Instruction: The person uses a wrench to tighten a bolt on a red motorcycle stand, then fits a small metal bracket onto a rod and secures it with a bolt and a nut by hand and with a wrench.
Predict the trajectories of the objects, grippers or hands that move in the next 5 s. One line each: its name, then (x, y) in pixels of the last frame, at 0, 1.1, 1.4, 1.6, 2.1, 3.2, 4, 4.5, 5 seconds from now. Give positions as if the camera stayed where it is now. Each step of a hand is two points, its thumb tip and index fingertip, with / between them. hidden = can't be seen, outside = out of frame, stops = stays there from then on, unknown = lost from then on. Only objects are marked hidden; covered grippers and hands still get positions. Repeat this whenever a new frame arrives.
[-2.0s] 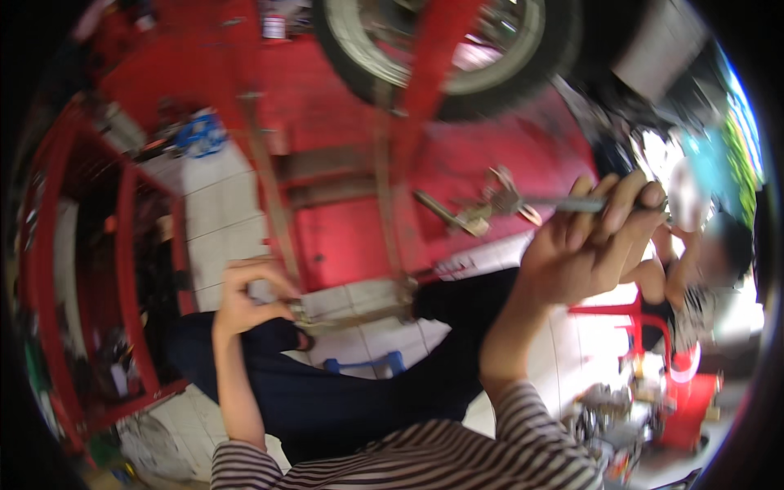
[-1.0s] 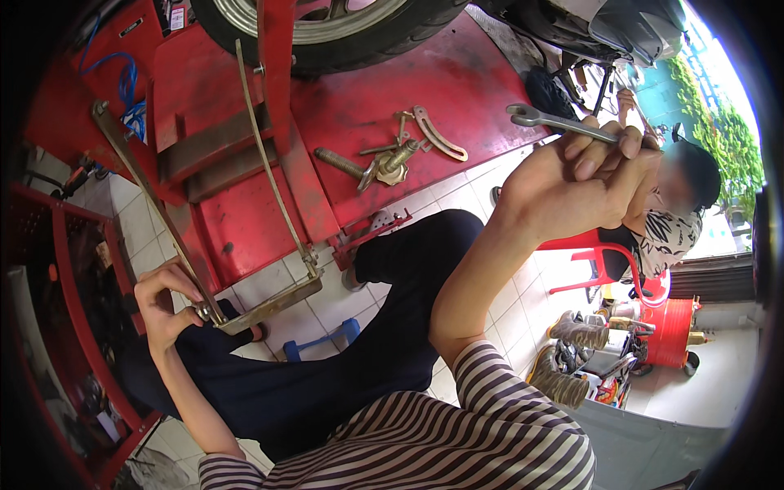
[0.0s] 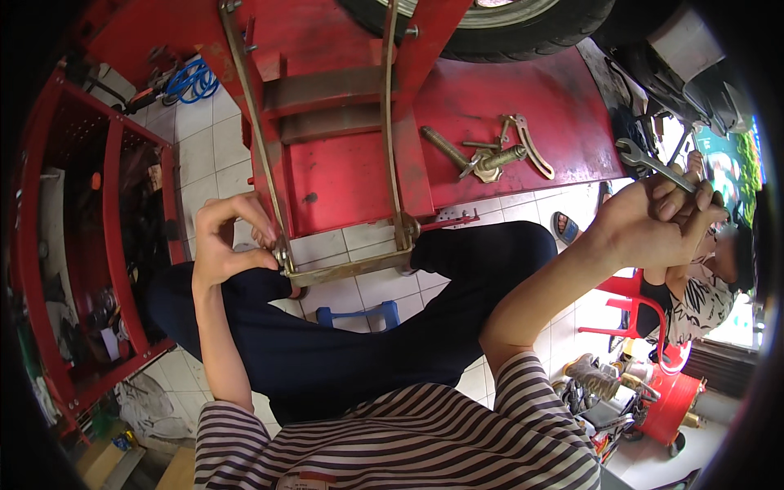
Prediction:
silver combination wrench: (668, 173) (537, 175) (280, 223) (281, 219) (279, 198) (278, 184) (296, 306) (328, 298) (313, 224)
left hand: (285, 269)/(267, 235) (288, 263)/(276, 241) (289, 262)/(274, 236) (292, 261)/(279, 229) (294, 262)/(293, 235) (292, 260)/(288, 234) (295, 258)/(293, 235) (292, 257)/(292, 236) (292, 259)/(285, 242)
right hand: (717, 212)/(704, 204) (616, 126)/(581, 74) (283, 170)/(285, 170) (280, 166)/(285, 165) (266, 141)/(273, 154) (261, 126)/(262, 146) (298, 345)/(290, 333) (317, 355)/(322, 343) (326, 233)/(316, 215)

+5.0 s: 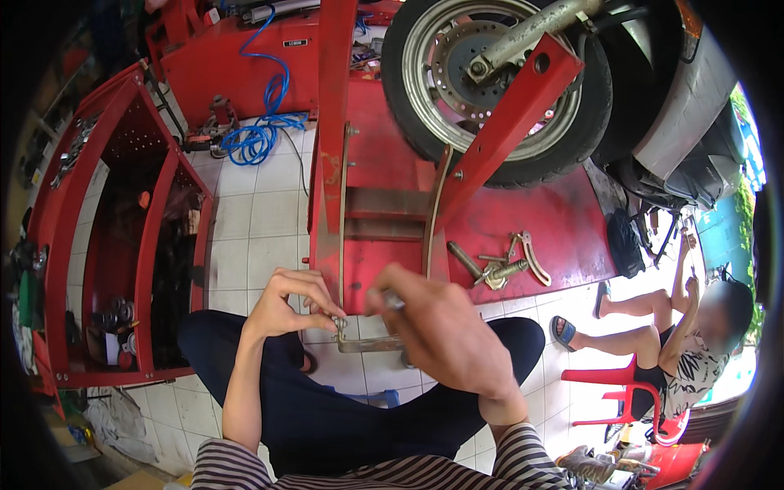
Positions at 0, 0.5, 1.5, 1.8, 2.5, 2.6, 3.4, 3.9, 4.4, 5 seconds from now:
silver combination wrench: (382, 304) (368, 326) (376, 326) (361, 336) (356, 329) (356, 331) (375, 324) (379, 327) (372, 329) (386, 315)
left hand: (337, 330)/(337, 315) (333, 332)/(329, 317) (332, 333)/(322, 319) stops
right hand: (390, 312)/(385, 298) (349, 335)/(357, 314) (360, 331)/(356, 313) (365, 332)/(355, 317) (372, 327)/(354, 314) (371, 328)/(354, 314) (358, 330)/(358, 312) (360, 334)/(360, 316) (367, 328)/(354, 313) (359, 328)/(361, 308)

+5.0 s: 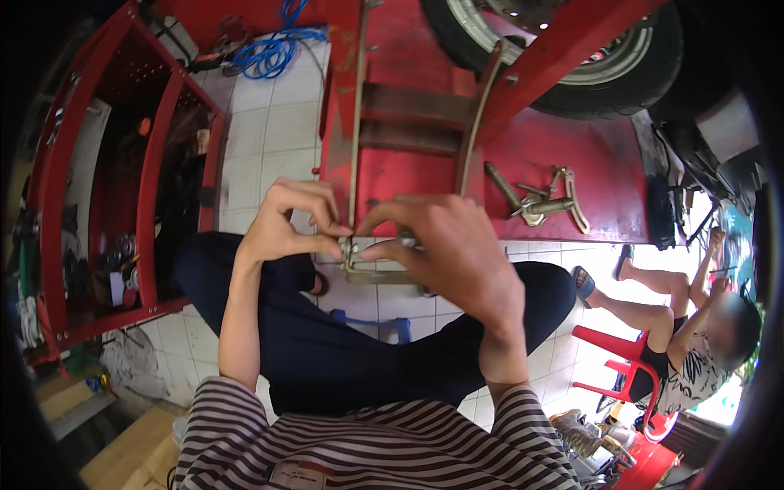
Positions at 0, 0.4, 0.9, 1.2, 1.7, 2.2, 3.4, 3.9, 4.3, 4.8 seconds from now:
silver combination wrench: (408, 239) (409, 232) (405, 234) (393, 235) (399, 237) (405, 236) (472, 246) (590, 212) (582, 197) (569, 154)
small silver nut: (355, 247) (357, 246) (353, 246) (351, 246) (354, 248) (358, 247) (388, 224) (522, 153) (501, 119) (491, 61)
left hand: (344, 255)/(329, 235) (346, 256)/(334, 235) (345, 255)/(332, 237) (339, 261)/(330, 235) (340, 257)/(328, 235) (344, 257)/(335, 237) (371, 208)/(357, 194) (507, 164)/(504, 160) (489, 123)/(489, 111) (484, 65)/(481, 55)
right hand: (374, 253)/(378, 228) (369, 257)/(372, 231) (360, 254)/(372, 233) (361, 255)/(373, 234) (370, 253)/(376, 229) (368, 255)/(375, 234) (414, 235)/(413, 209) (550, 194)/(549, 147) (535, 161)/(546, 110) (526, 125)/(544, 96)

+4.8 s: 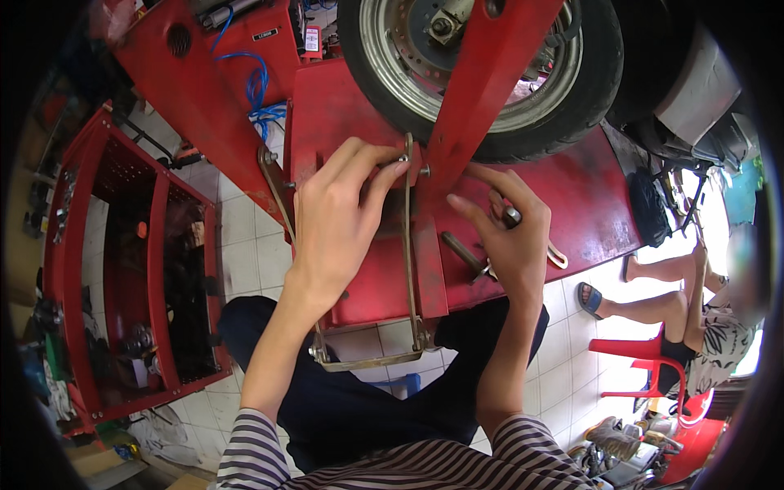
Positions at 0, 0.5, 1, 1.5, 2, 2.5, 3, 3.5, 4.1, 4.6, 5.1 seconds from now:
small silver nut: (403, 158) (417, 172) stops
left hand: (396, 166)/(392, 155) (405, 181)/(409, 164) (400, 178)/(406, 166) (402, 180)/(402, 167) (405, 178)/(412, 161) (403, 182)/(409, 163) (402, 178)/(413, 158) (404, 178)/(410, 161) stops
right hand: (457, 205)/(470, 168) (453, 206)/(465, 184) stops

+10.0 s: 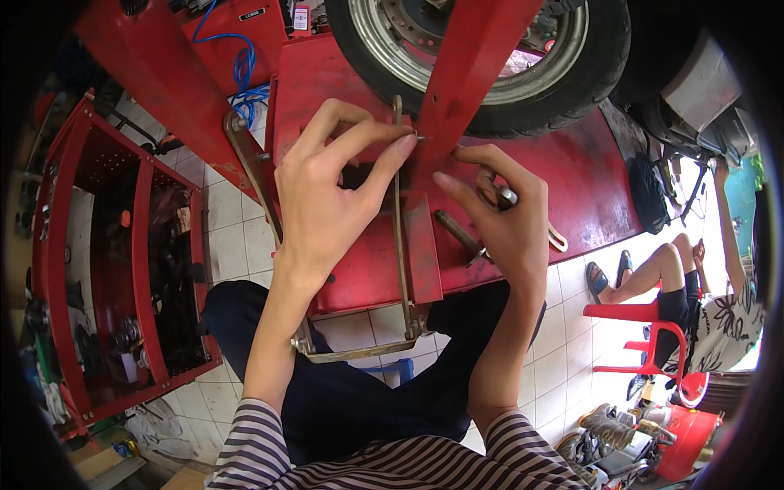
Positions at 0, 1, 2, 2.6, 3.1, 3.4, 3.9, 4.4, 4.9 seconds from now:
silver combination wrench: (503, 201) (502, 202) (503, 199) (503, 200) (535, 232) (538, 242) (472, 131) (443, 114) (436, 204)
left hand: (404, 147)/(396, 134) (399, 161)/(399, 148) (408, 169)/(403, 161) (406, 164)/(387, 178) (366, 211)/(326, 244) (174, 223)/(215, 243) (224, 266)/(234, 291) (232, 284)/(243, 303) (235, 272)/(243, 292)
right hand: (447, 181)/(456, 154) (447, 185)/(457, 155) (446, 182)/(459, 154) (443, 182)/(457, 155) (573, 156)/(535, 165) (576, 195)/(546, 211) (480, 103)/(496, 108) (434, 96)/(451, 95) (430, 249)/(425, 236)

